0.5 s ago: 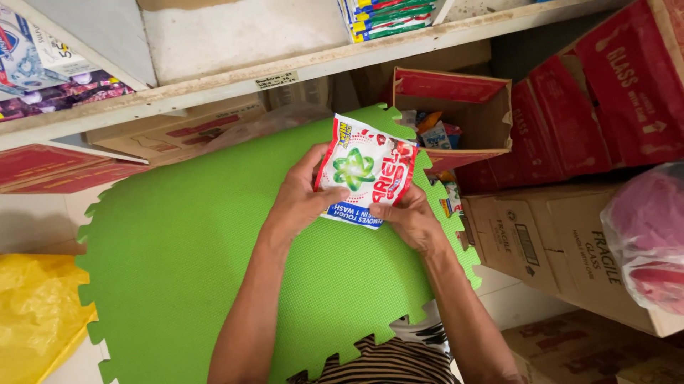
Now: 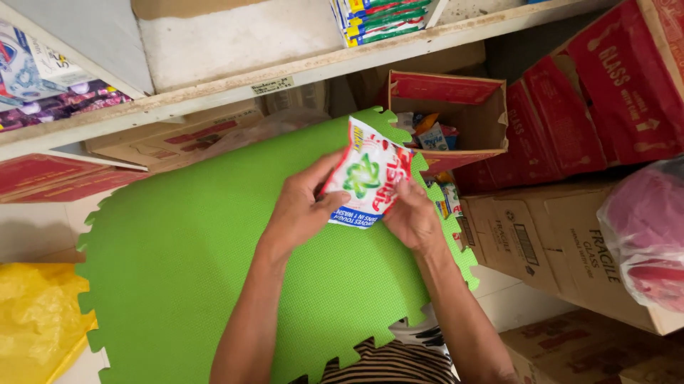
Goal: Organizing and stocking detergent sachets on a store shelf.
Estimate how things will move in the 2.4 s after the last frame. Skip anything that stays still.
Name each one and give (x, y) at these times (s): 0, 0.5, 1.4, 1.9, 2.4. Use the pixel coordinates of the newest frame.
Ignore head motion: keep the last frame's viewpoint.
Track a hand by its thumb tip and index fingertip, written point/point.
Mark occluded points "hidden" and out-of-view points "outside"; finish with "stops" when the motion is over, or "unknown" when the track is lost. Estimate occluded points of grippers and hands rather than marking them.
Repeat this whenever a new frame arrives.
white and red Ariel detergent sachet: (368, 176) (379, 150) (379, 20) outside outside
left hand: (349, 199)/(347, 150) (344, 168)/(349, 152) (340, 24)/(339, 6) (343, 35)/(335, 1) (360, 50)/(357, 0)
right hand: (392, 184)/(382, 172) (424, 153)/(408, 131) (427, 33)/(422, 20) (410, 29)/outside (401, 42)/outside

